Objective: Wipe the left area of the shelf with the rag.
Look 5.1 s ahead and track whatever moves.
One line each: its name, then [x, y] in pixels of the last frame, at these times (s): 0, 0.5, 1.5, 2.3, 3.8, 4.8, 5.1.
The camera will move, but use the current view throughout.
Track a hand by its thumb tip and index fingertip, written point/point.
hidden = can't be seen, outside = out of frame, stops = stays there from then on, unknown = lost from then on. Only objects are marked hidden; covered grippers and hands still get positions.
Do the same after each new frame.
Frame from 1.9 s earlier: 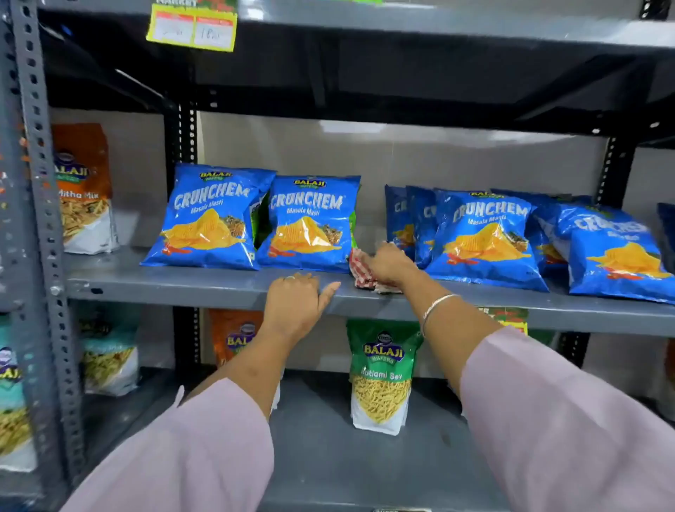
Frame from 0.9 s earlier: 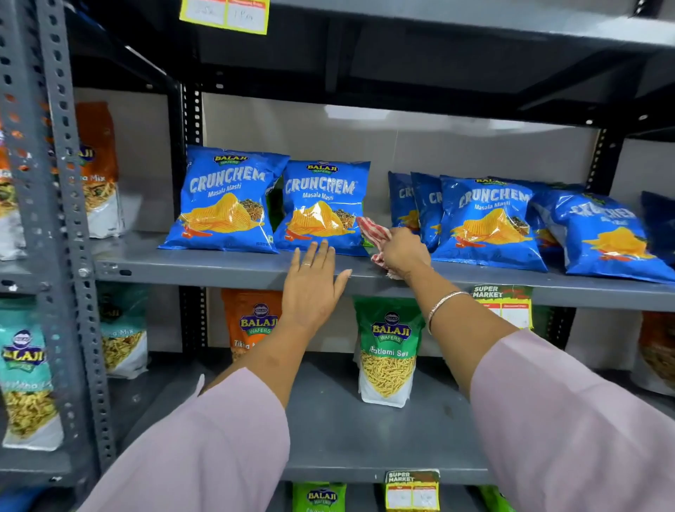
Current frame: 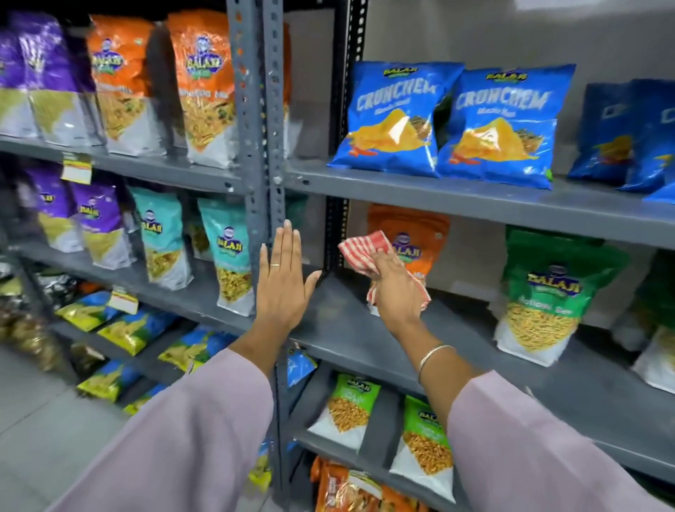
red and white checked rag: [371, 257] [351, 290] [322, 323] [316, 326] [324, 290] [334, 320] [421, 345]
left hand: [314, 268]/[288, 235] [295, 259]/[276, 225] [295, 256]/[280, 227] stops
right hand: [384, 276]/[375, 248] [348, 301]/[348, 281] [324, 328]/[316, 321] [311, 335]/[306, 320] [315, 294]/[314, 283] [325, 328]/[326, 313] [403, 350]/[421, 329]

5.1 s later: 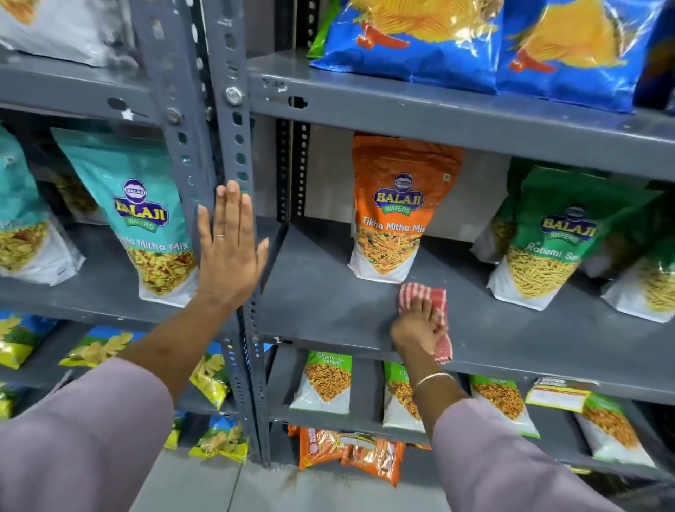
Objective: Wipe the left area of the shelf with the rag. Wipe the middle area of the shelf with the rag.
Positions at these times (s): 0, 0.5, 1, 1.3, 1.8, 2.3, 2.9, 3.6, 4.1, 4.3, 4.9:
red and white checked rag: [427, 311] [377, 301] [439, 304] [474, 305] [453, 263] [429, 259] [476, 363] [505, 324] [555, 329] [545, 328] [593, 328]
left hand: [262, 230]/[239, 186] [270, 233]/[231, 191] [407, 304]/[393, 262] [435, 331]/[396, 321] [415, 341]/[392, 322] [416, 331]/[391, 322] [406, 343]/[389, 331] [408, 341]/[388, 328] [423, 333]/[400, 322] [526, 325]/[488, 321] [580, 355]/[531, 356]
right hand: [408, 320]/[423, 292] [365, 311]/[370, 281] unknown

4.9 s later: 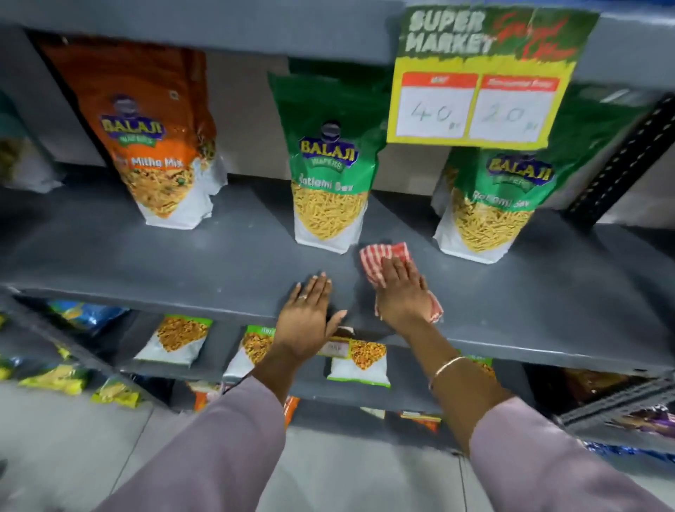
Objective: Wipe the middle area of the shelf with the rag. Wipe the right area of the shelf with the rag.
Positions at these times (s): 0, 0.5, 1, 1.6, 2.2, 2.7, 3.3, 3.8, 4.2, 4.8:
red and white checked rag: [394, 270] [394, 253] [390, 209] [408, 327] [518, 293] [480, 290] [537, 299] [514, 285] [547, 286] [530, 248]
left hand: [340, 299]/[320, 303] [334, 323]/[315, 319] [333, 304]/[322, 288] [329, 311]/[321, 297] [328, 311]/[318, 297] [329, 311]/[319, 299] [476, 318]/[439, 315] [477, 332]/[447, 310] [472, 330]/[443, 314] [489, 312]/[449, 308]
right hand: [382, 289]/[392, 252] [381, 263]/[396, 236] [386, 221]/[391, 214] [412, 326]/[388, 324] [497, 304]/[516, 270] [464, 305]/[475, 268] [530, 313]/[528, 280] [511, 295]/[512, 263] [536, 297]/[545, 264] [517, 263]/[523, 228]

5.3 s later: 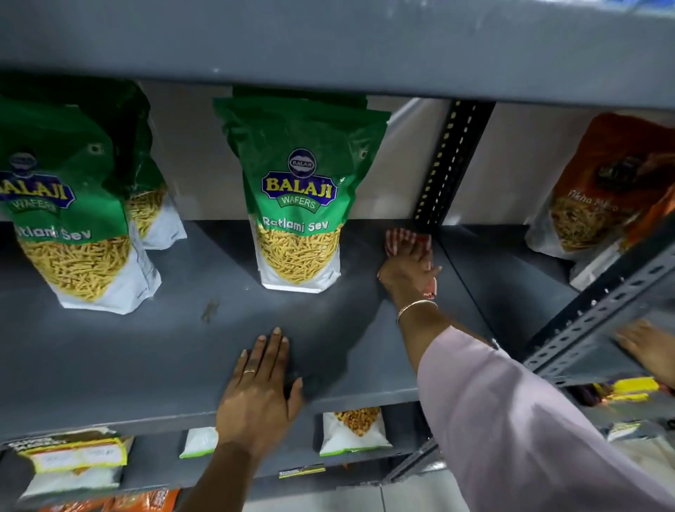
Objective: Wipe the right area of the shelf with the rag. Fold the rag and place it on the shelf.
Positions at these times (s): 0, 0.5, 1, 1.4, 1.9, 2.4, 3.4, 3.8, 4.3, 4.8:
red and white checked rag: [411, 253] [417, 330] [412, 335] [427, 315] [421, 267] [376, 268] [352, 363] [349, 355] [208, 378] hidden
left hand: [294, 360]/[276, 355] [290, 382]/[275, 363] [292, 380]/[277, 362] [291, 378]/[278, 358] [292, 377]/[279, 352] [292, 376]/[280, 349] [318, 339]/[300, 352] [326, 353]/[326, 345] [204, 365]/[198, 352] unknown
right hand: [392, 263]/[414, 239] [409, 349]/[425, 325] [421, 345]/[413, 324] [423, 320]/[416, 294] [413, 280]/[423, 259] [359, 273]/[352, 248] [370, 322]/[379, 328] [345, 337]/[365, 326] [224, 355]/[217, 353] unknown

